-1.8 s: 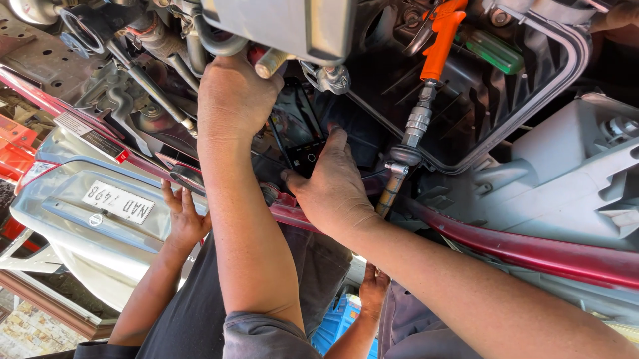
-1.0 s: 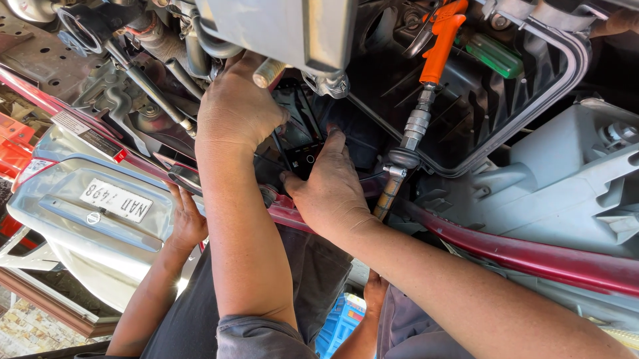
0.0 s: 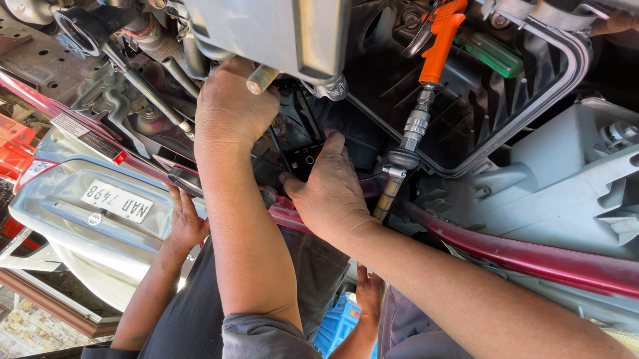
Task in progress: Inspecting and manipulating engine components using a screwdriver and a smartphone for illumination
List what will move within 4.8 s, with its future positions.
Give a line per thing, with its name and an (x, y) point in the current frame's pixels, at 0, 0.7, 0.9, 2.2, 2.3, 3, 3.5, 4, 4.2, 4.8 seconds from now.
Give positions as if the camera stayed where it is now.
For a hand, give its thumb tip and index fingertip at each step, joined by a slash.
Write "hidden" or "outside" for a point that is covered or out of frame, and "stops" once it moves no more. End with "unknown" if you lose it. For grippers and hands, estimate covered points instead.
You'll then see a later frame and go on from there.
black smartphone: (296, 130) (293, 130) (288, 131) (284, 131) (284, 131) (285, 134) (283, 133) (283, 131) (282, 130) (292, 214)
red flashlight with silver head: hidden (265, 64) (263, 62) (261, 61) (261, 62) (262, 64) (260, 61) (257, 56) (258, 50) (201, 175)
left hand: (261, 92)/(264, 92) (265, 72)/(255, 72) (264, 70)/(252, 65) (260, 65)/(250, 67) (260, 63)/(248, 64) (261, 65)/(250, 66) (259, 68)/(250, 64) (259, 59)/(246, 64) (256, 56)/(247, 54) (198, 153)/(184, 152)
right hand: (284, 179)/(322, 138) (279, 176)/(317, 149) (278, 175)/(309, 152) (275, 175)/(305, 162) (275, 175)/(306, 162) (274, 176)/(307, 163) (272, 177)/(305, 163) (273, 174)/(310, 157) (276, 172)/(314, 149) (289, 236)/(315, 215)

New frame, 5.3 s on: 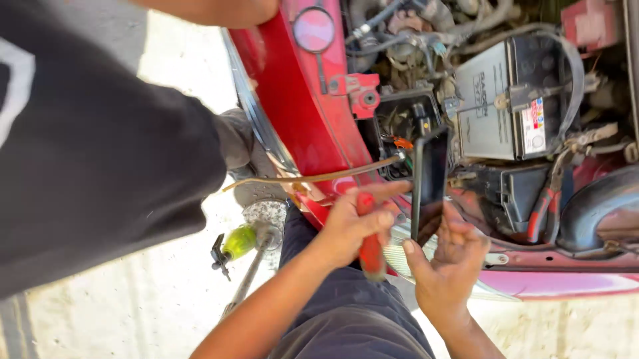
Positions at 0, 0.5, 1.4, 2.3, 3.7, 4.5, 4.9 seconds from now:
black smartphone: (429, 185) (455, 307) (572, 218) (563, 207) (491, 242) (519, 254) (518, 253)
red flashlight with silver head: (370, 237) outside (471, 300) (481, 275) (429, 299) stops
left hand: (391, 217)/(407, 187) outside/(510, 313) (492, 209)/(590, 261) (504, 209)/(557, 226) (439, 241)/(508, 235) (453, 236)/(510, 242) (453, 236)/(512, 250)
right hand: (411, 245)/(452, 233) outside/(487, 355) (560, 331)/outside (514, 263)/(614, 215) (564, 330)/(615, 323) (550, 279)/(585, 280) (516, 279)/(599, 269)

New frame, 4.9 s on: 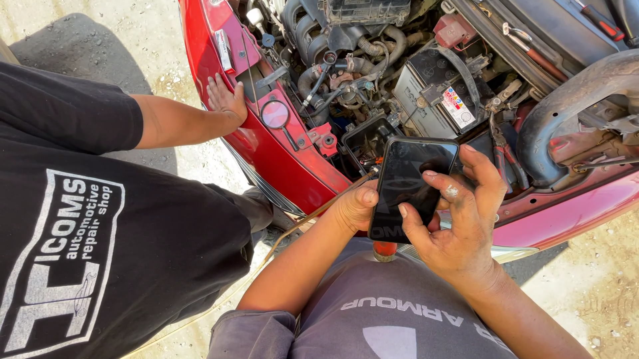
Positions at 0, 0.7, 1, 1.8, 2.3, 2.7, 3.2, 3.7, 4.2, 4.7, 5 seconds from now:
black smartphone: (411, 190) (412, 189) (408, 187) (405, 175) (407, 173) (406, 171) (405, 170) (404, 172) (397, 171) (429, 88) (492, 20)
red flashlight with silver head: (384, 248) (381, 246) (380, 244) (378, 232) (378, 231) (378, 229) (376, 227) (374, 227) (370, 227) (410, 157) (454, 95)
left hand: (378, 199)/(428, 194) (379, 199)/(428, 194) (378, 196)/(425, 192) (373, 185)/(421, 179) (376, 183)/(420, 179) (376, 181)/(420, 178) (374, 180)/(417, 179) (372, 181)/(421, 178) (364, 177)/(417, 176) (399, 90)/(449, 89) (459, 21)/(518, 31)
right hand: (407, 205)/(430, 177) (394, 214)/(429, 173) (396, 209)/(428, 171) (394, 204)/(420, 164) (397, 208)/(426, 167) (399, 207)/(421, 169) (402, 204)/(415, 179) (402, 202)/(415, 179) (403, 196)/(426, 161) (476, 80)/(488, 49) outside

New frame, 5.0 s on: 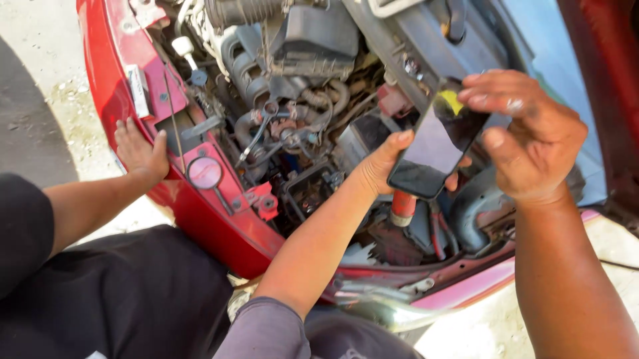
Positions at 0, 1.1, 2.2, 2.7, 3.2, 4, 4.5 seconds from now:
black smartphone: (440, 139) (416, 146) (408, 143) (408, 139) (407, 144) (406, 147) (406, 140)
red flashlight with silver head: (403, 205) (388, 186) (379, 186) (378, 186) (378, 191) stops
left hand: (409, 136)/(463, 151) (394, 133)/(439, 140) (382, 139)/(431, 148) (383, 137)/(429, 149) (383, 141)/(432, 140) (382, 142)/(427, 146) (382, 141)/(419, 148)
right hand: (489, 131)/(475, 103) (412, 145)/(409, 107) (414, 148)/(413, 103) (414, 134)/(421, 96) (407, 147)/(416, 95) (408, 150)/(416, 101) (409, 144)/(417, 126)

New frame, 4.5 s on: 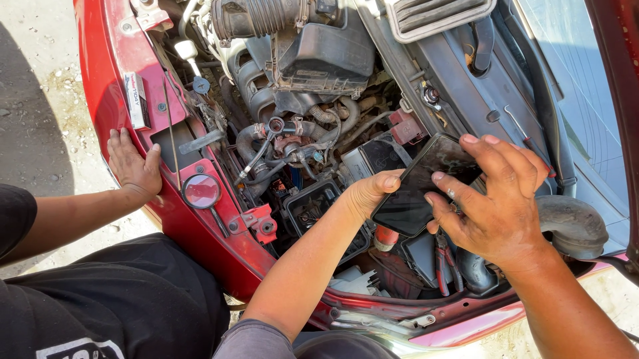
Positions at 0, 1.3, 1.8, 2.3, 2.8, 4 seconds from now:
black smartphone: (424, 186) (415, 198) (407, 198) (404, 205) (325, 223) hidden
red flashlight with silver head: (386, 236) (378, 244) (372, 246) (367, 255) (329, 300) hidden
left hand: (397, 183)/(436, 192) (380, 193)/(435, 202) (373, 201)/(428, 208) (440, 158)/(481, 156) (294, 133)/(382, 154) outside
right hand: (429, 193)/(439, 177) (435, 214)/(431, 202) (428, 210)/(422, 202) (427, 221)/(419, 213) (440, 310)/(440, 296) outside

